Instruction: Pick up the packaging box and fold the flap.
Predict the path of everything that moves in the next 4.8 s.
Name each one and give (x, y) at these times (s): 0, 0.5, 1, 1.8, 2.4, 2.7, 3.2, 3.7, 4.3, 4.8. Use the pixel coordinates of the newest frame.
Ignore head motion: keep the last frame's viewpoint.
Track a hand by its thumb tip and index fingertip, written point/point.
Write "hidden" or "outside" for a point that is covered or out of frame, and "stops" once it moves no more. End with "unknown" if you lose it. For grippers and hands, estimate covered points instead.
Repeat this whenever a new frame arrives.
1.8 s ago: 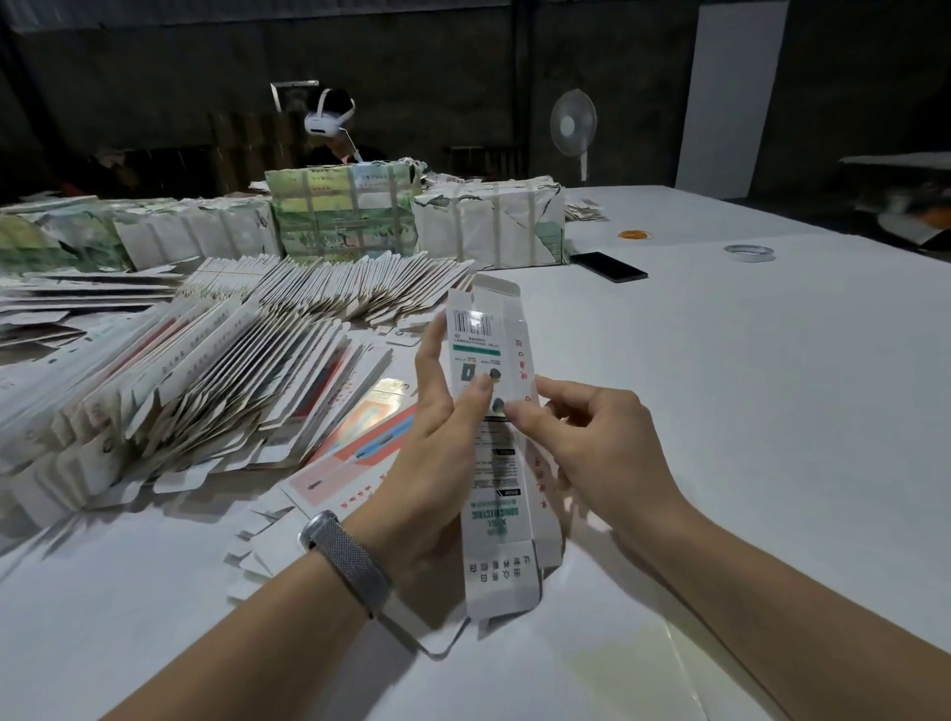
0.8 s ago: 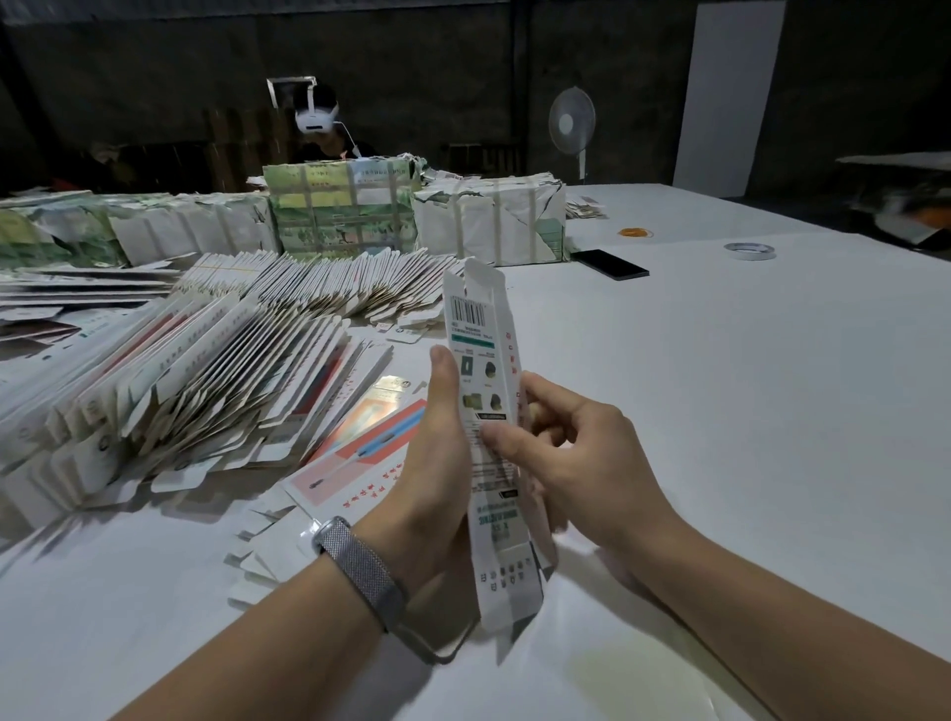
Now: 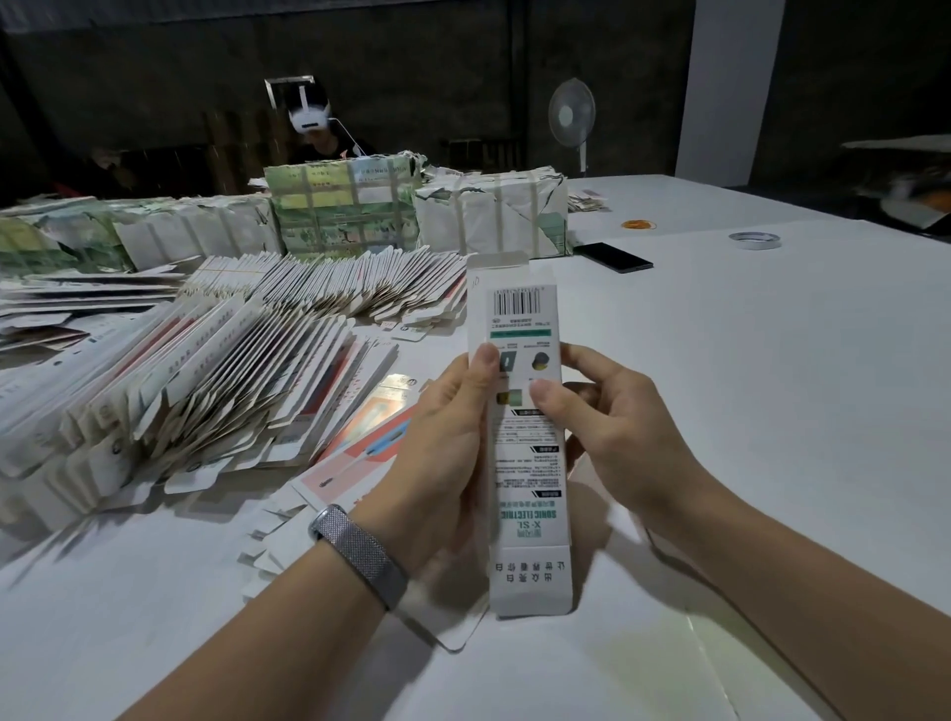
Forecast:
white toothbrush packaging box: (525, 439) (536, 446) (531, 457) (565, 491) (563, 506) (566, 515) (554, 515) (564, 525) stops
left hand: (498, 354)/(528, 362) (510, 366)/(519, 353) (474, 351)/(463, 313) (524, 377)/(529, 350) (536, 380)/(537, 357) (539, 387)/(529, 351) (524, 388)/(540, 355) (534, 393)/(550, 364) (542, 406)/(558, 374) (543, 404)/(557, 357)
right hand: (530, 382)/(520, 352) (536, 385)/(514, 353) (524, 394)/(525, 348) (570, 373)/(551, 343) (577, 366)/(577, 361) (572, 372)/(574, 337) (569, 373)/(561, 360) (574, 364)/(571, 379) (559, 380)/(560, 385) (550, 377)/(550, 387)

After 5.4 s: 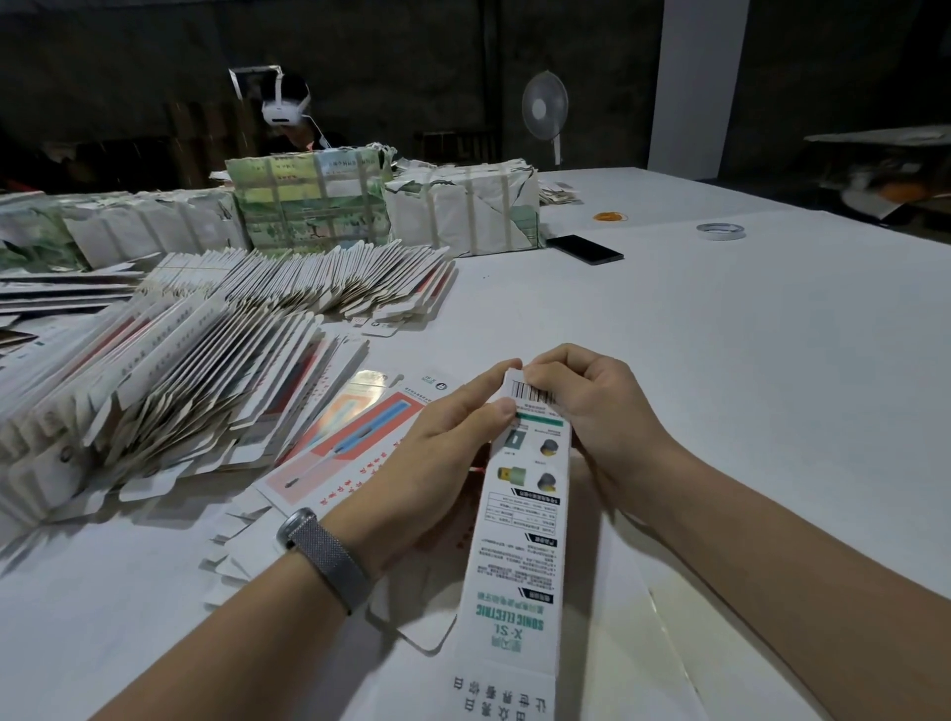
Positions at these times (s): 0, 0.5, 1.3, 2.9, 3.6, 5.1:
white toothbrush packaging box: (522, 523) (505, 532) (507, 533) (504, 502) (521, 450) outside
white toothbrush packaging box: (446, 538) (446, 538) (446, 538) (446, 538) (446, 538) (540, 450)
left hand: (514, 399)/(530, 358) (515, 411)/(532, 361) (515, 411)/(530, 363) (478, 375)/(478, 349) (460, 352)/(431, 338) (571, 485)/(558, 434)
right hand: (521, 372)/(524, 389) (528, 382)/(524, 388) (528, 378)/(524, 387) (518, 357)/(529, 349) (480, 403)/(486, 344) (841, 346)/(840, 332)

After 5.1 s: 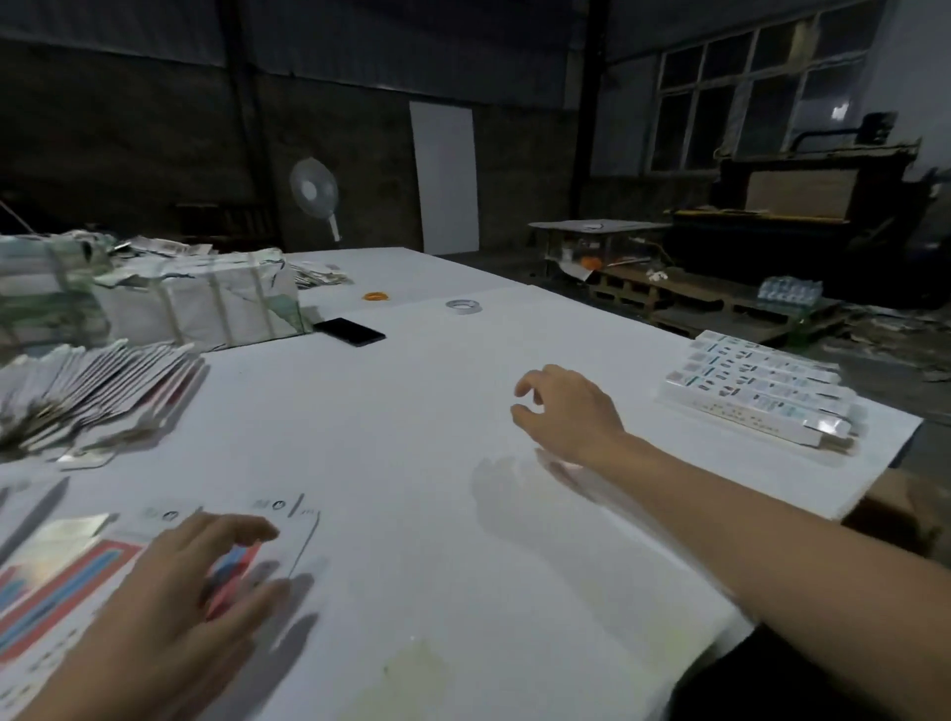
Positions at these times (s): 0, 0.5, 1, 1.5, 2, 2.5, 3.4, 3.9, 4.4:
white toothbrush packaging box: (230, 583) (186, 593) (172, 577) (164, 618) (176, 591) (172, 600) (193, 598) (179, 627) (175, 637)
left hand: (294, 596)/(282, 546) (253, 562)/(249, 515) (171, 516)/(170, 447) (214, 517)/(221, 550) (119, 501)/(227, 495) (141, 499)/(223, 497) (195, 503)/(231, 486) (180, 501)/(149, 442) (170, 503)/(188, 456)
right hand: (515, 403)/(516, 391) (256, 491)/(241, 484) (246, 488)/(230, 471) (230, 510)/(232, 534) (247, 489)/(253, 508) (212, 523)/(208, 510) (234, 504)/(206, 462) (224, 532)/(193, 475) (210, 545)/(215, 440)

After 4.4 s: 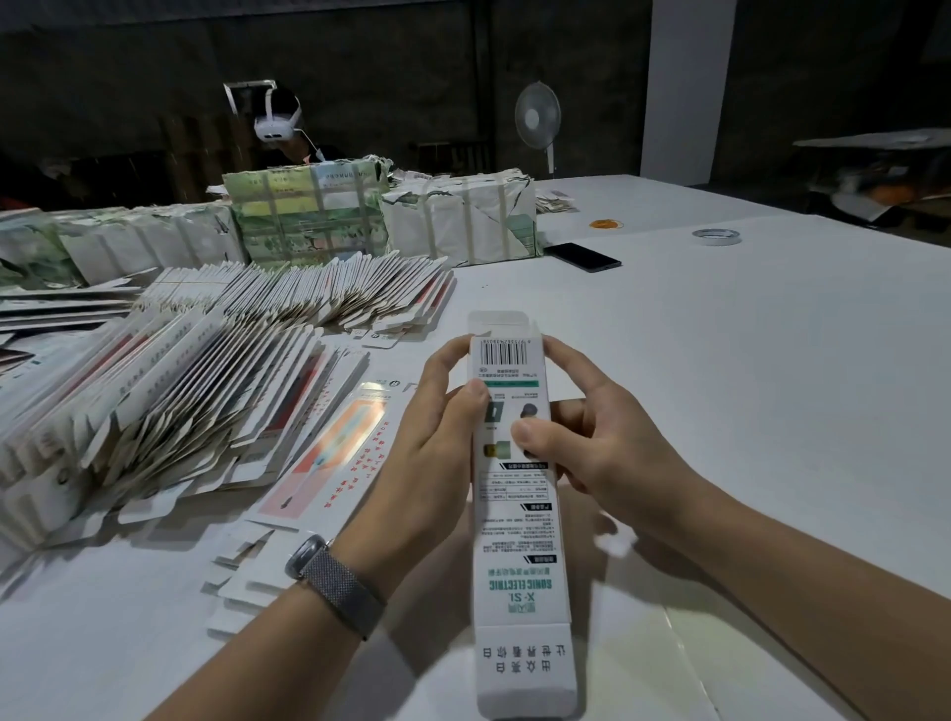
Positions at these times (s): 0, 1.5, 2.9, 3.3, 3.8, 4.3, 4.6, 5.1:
white toothbrush packaging box: (517, 498) (537, 512) (549, 533) (532, 541) (531, 548) (523, 555) (520, 548) (538, 518)
left hand: (477, 379)/(493, 339) (502, 393)/(508, 350) (530, 423)/(548, 383) (528, 424)/(546, 382) (536, 433)/(550, 382) (530, 438)/(552, 396) (527, 432)/(540, 400) (507, 406)/(507, 371)
right hand: (513, 425)/(515, 328) (550, 387)/(539, 354) (544, 387)/(540, 396) (539, 393)/(547, 406) (545, 391)/(548, 409) (544, 395)/(547, 410) (544, 387)/(541, 408) (527, 391)/(542, 369)

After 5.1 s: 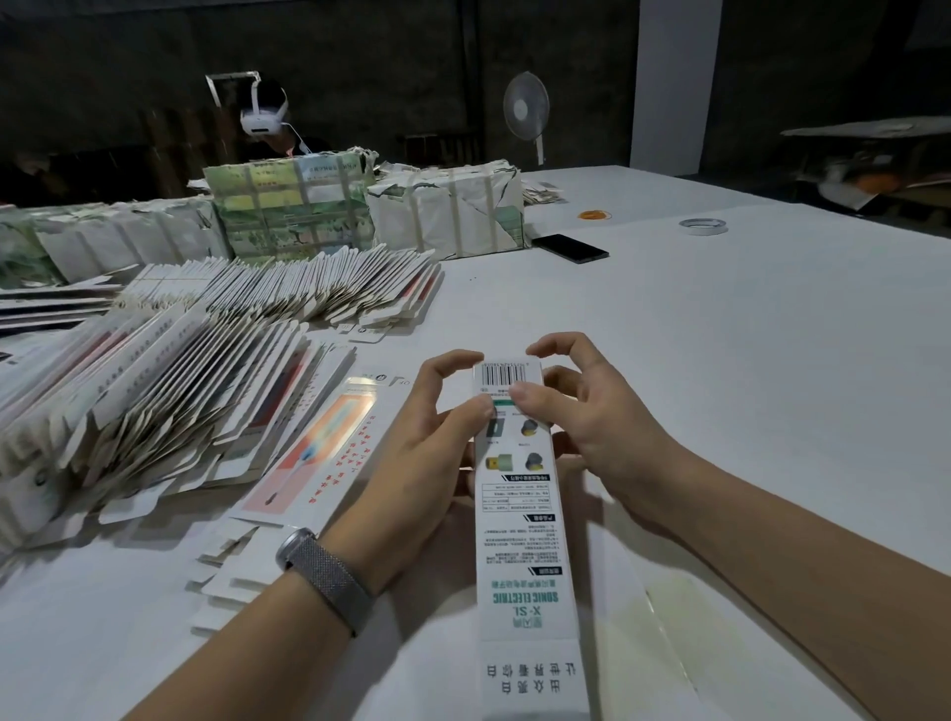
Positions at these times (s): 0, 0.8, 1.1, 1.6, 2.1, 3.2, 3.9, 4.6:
white toothbrush packaging box: (522, 508) (521, 463) (548, 442) outside outside hidden hidden hidden
white toothbrush packaging box: (321, 447) (321, 447) (321, 447) (321, 447) (321, 447) hidden (477, 424) (480, 450)
left hand: (491, 398)/(490, 363) (456, 362)/(438, 332) (475, 369)/(439, 309) unknown
right hand: (511, 382)/(526, 360) (474, 433)/(492, 333) (496, 429)/(495, 334) outside outside (516, 411)/(503, 412) (511, 384)/(480, 402) (507, 388)/(491, 380)

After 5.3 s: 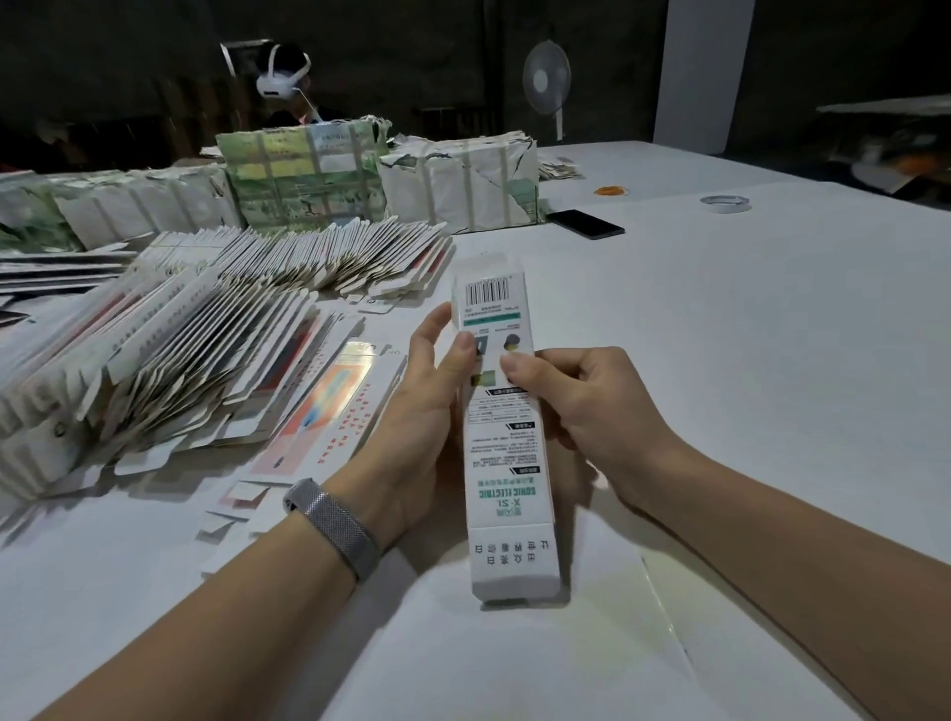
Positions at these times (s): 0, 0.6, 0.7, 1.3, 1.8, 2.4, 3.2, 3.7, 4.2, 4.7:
white toothbrush packaging box: (502, 427) (534, 446) (527, 448) (524, 446) (526, 462) (532, 470) (538, 478) (534, 481) (538, 480) (542, 502)
left hand: (478, 335)/(465, 301) (506, 359)/(465, 300) (507, 356)/(468, 297) (492, 358)/(479, 309) (497, 358)/(496, 317) (498, 363)/(499, 321) (512, 370)/(501, 326) (512, 373)/(504, 321) (513, 373)/(502, 325) (525, 390)/(519, 338)
right hand: (505, 352)/(494, 384) (518, 337)/(511, 325) (521, 342)/(505, 330) (520, 349)/(493, 317) (518, 360)/(510, 295) (530, 341)/(507, 317) (540, 347)/(550, 304) (536, 351)/(536, 323) (535, 352)/(532, 322) (539, 319)/(553, 346)

